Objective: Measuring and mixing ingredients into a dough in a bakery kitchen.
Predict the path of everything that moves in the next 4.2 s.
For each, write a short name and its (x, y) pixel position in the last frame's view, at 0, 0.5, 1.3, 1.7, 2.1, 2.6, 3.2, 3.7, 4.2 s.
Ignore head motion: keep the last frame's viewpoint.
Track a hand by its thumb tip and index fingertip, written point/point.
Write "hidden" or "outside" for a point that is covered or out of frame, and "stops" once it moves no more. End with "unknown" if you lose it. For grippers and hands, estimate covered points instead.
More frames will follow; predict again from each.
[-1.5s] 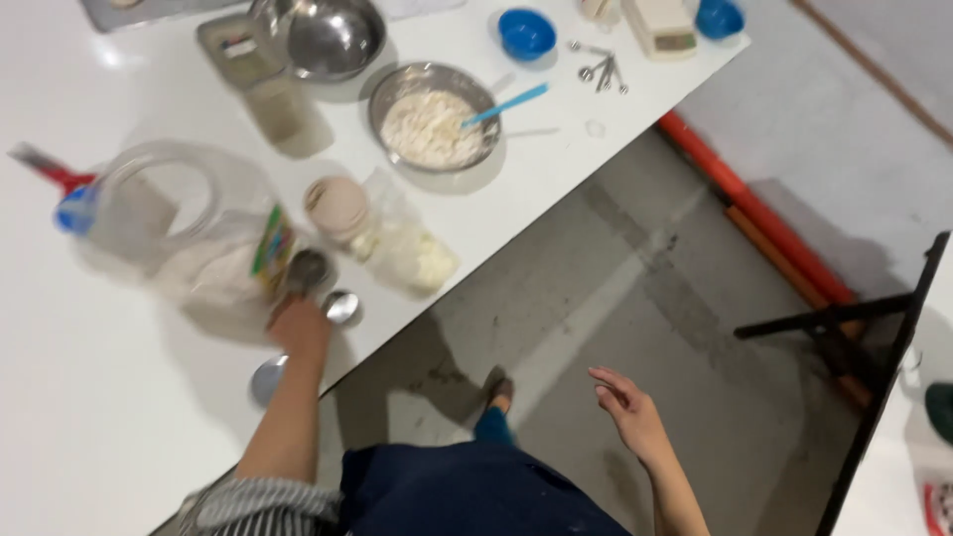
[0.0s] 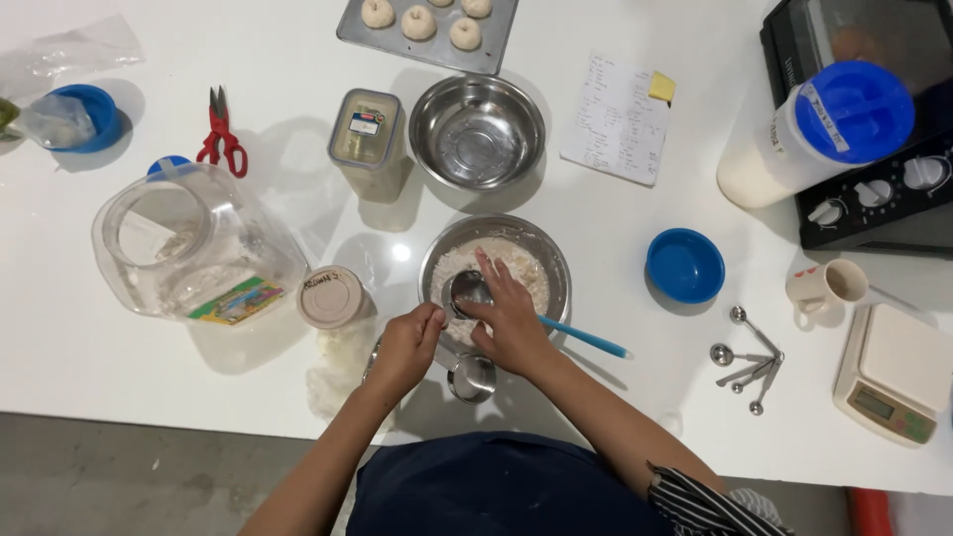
set of steel measuring cups: (447, 331) (513, 322) (467, 351) (446, 369) (440, 362) (431, 334) (445, 344) (451, 344) (444, 335)
left hand: (441, 312)/(441, 324) (483, 328)/(481, 336) (463, 330)/(453, 343) (458, 331)/(444, 350) (454, 328)/(441, 346) (431, 326)/(424, 334) (453, 343)/(446, 347) (463, 341)/(459, 342) (453, 336)/(450, 331)
right hand: (484, 326)/(459, 301) (493, 328)/(477, 289) (490, 342)/(487, 332) (505, 358)/(504, 348) (510, 348)/(496, 328) (522, 358)/(519, 324) (509, 325)/(476, 324) (508, 340)/(489, 322) (510, 344)/(498, 326)

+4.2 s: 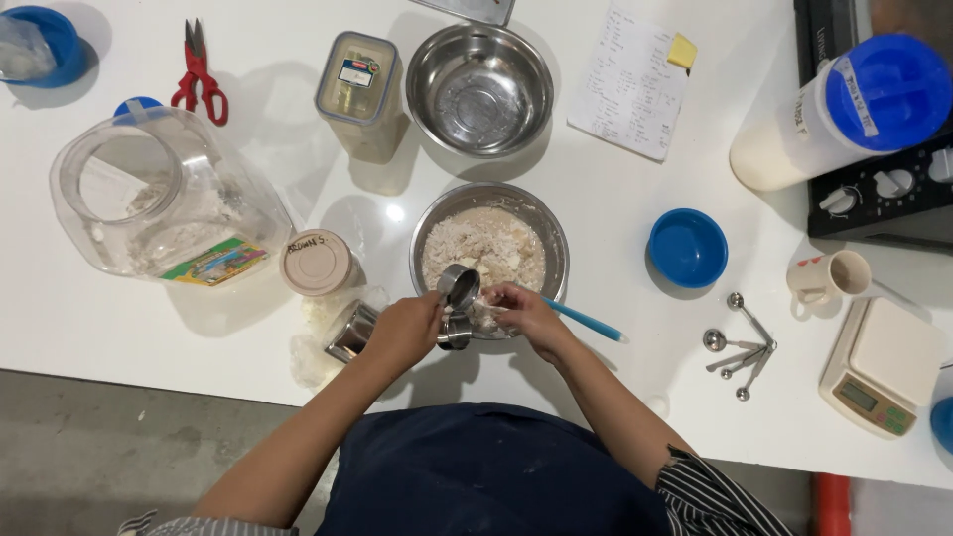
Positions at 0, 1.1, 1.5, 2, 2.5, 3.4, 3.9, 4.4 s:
set of steel measuring cups: (432, 313) (421, 311) (401, 282) (436, 271) (429, 252) (333, 192) (315, 174) (315, 174)
blue spatula: (572, 314) (572, 314) (572, 314) (572, 314) (572, 314) (549, 303) (549, 303) (567, 274)
tall rectangular plastic container with clip lid: (362, 94) (362, 94) (362, 94) (362, 94) (362, 94) (362, 94) (363, 84) (344, 68)
left hand: (442, 311)/(438, 305) (408, 303)/(409, 307) (390, 284)/(398, 282) (447, 289)/(444, 274) (417, 260)/(419, 253) (334, 179)/(330, 180) (360, 125)/(326, 91) (369, 112)/(374, 84)
right hand: (500, 320)/(488, 301) (555, 354)/(531, 317) (557, 364)/(539, 326) (470, 272)/(490, 223) (482, 256)/(480, 220) (545, 323)/(545, 307) (565, 313)/(562, 298) (570, 283)/(571, 266)

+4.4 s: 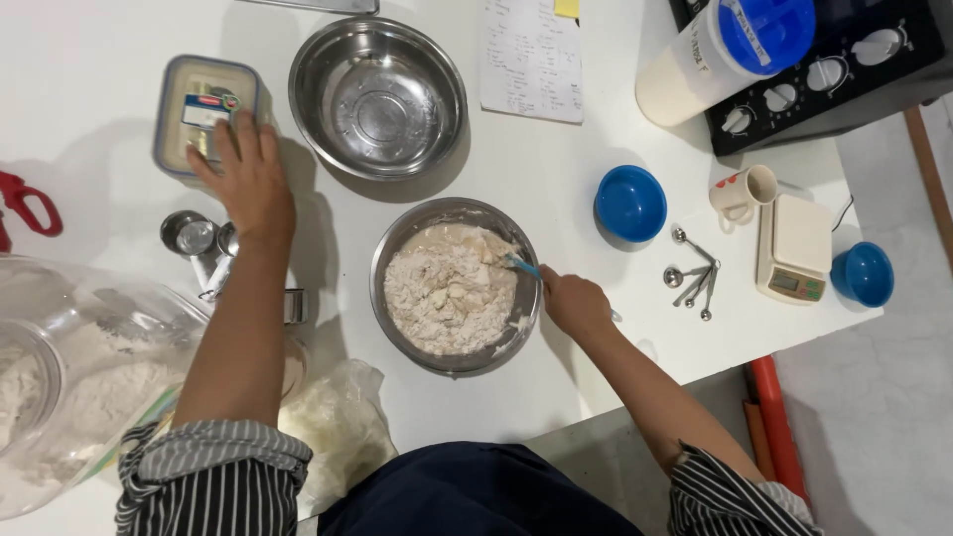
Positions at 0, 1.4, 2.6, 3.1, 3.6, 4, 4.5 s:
blue spatula: (542, 274) (529, 272) (576, 336) (497, 367) (533, 349) (577, 312) (555, 333)
tall rectangular plastic container with clip lid: (213, 124) (187, 127) stops
steel mixing bowl with dough: (454, 284) (449, 290) (473, 294) (480, 297) (492, 301) (501, 300) (503, 301)
left hand: (264, 167)/(260, 134) (377, 259)/(379, 249) (410, 249)/(409, 246) (407, 267)/(409, 259) (413, 283)/(412, 278) (417, 295)/(412, 291) (412, 296)/(405, 292)
right hand: (550, 284)/(543, 265) (549, 291)/(526, 272) (603, 356)/(567, 320) (505, 376)/(492, 361) (530, 343)/(511, 338) (584, 323)/(548, 306) (568, 344)/(538, 316)

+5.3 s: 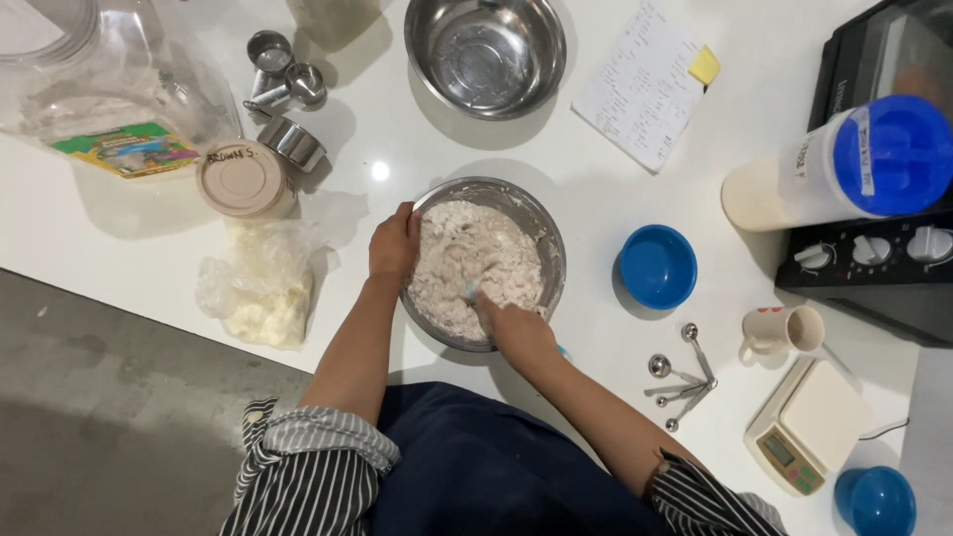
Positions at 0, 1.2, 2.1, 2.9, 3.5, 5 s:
blue spatula: (490, 307) (516, 306) (541, 301) (495, 309) (470, 280) (524, 281)
left hand: (416, 212)/(413, 209) (419, 213)/(418, 208) (422, 216)/(422, 212) (418, 219)/(419, 214) (417, 221)/(417, 232) (425, 216)/(430, 211)
right hand: (496, 318)/(484, 287) (545, 321)/(506, 305) (555, 318)/(533, 296) (512, 331)/(494, 300) (473, 292)/(473, 276) (525, 309)/(532, 282)

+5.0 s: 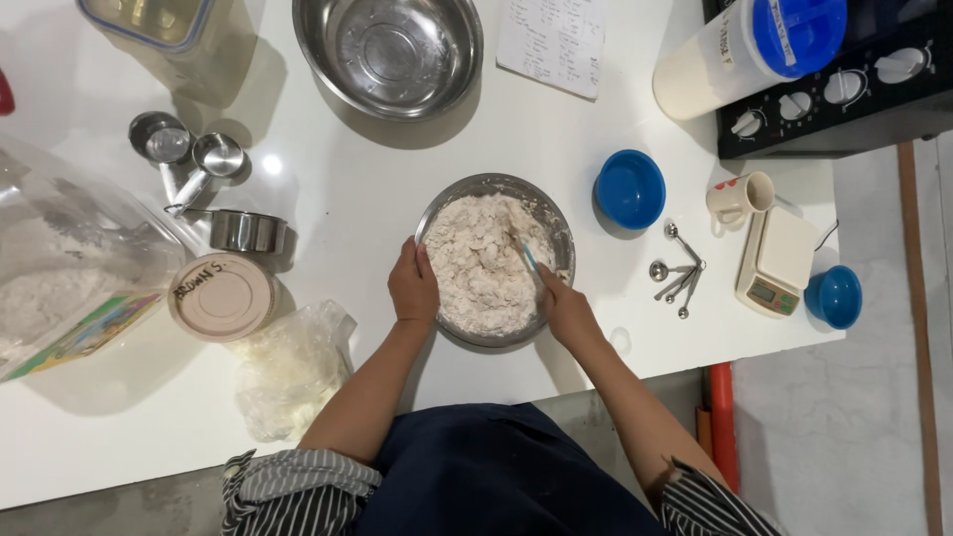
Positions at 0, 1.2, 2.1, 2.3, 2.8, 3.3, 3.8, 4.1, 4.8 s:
blue spatula: (533, 264) (586, 342) (481, 341) (493, 300) (539, 276) (503, 299) (558, 268) (538, 297) (544, 296)
steel mixing bowl with dough: (494, 261) (508, 277) stops
left hand: (419, 247)/(417, 237) (445, 236)/(443, 226) (432, 239)/(429, 231) (435, 237)/(434, 228) stops
right hand: (546, 289)/(540, 262) (609, 350)/(593, 342) (486, 332)/(469, 324) (498, 311)/(485, 303) (552, 305)/(553, 277) (519, 327)/(511, 297) (588, 303)/(565, 273) (548, 325)/(538, 302) (578, 318)/(547, 294)

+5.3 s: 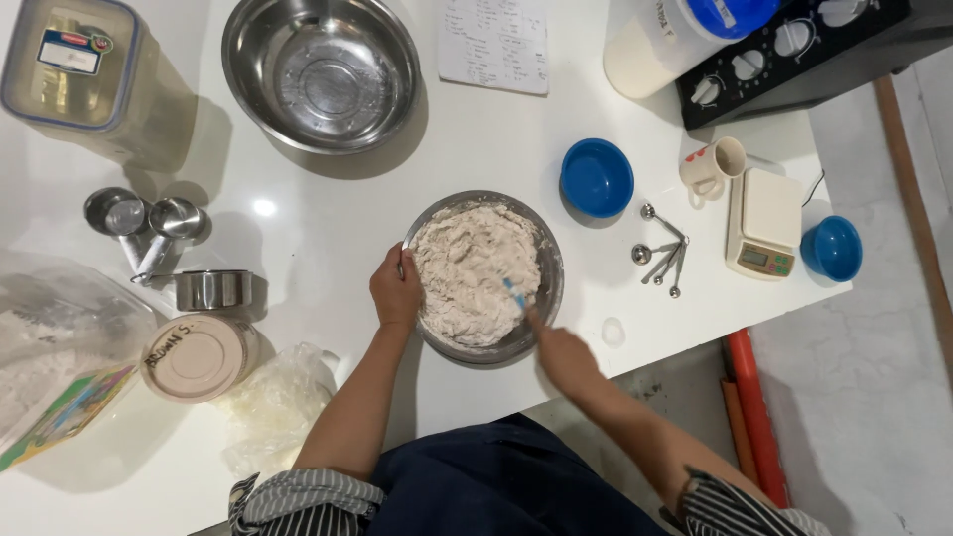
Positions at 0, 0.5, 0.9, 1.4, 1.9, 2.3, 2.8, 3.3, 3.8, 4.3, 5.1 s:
blue spatula: (523, 302) (570, 291) (544, 253) (483, 245) (532, 201) (575, 305) (540, 358) (475, 356) (481, 314) (542, 296) (564, 297)
left hand: (408, 252)/(409, 244) (409, 253)/(409, 242) (414, 247)/(410, 234) (413, 242)/(409, 229) (415, 242)/(414, 230) (418, 242)/(416, 232) (419, 242)/(417, 233) (409, 249)/(408, 241) (406, 256)/(404, 245) (410, 253)/(406, 243) (477, 274)/(496, 257)
right hand: (547, 333)/(529, 301) (580, 314)/(571, 300) (555, 264)/(548, 248) (522, 258)/(485, 240) (579, 203)/(532, 199) (602, 320)/(580, 305) (552, 363)/(536, 351) (478, 353)/(462, 343) (482, 319)/(469, 295) (555, 312)/(542, 291) (588, 317)/(571, 300)

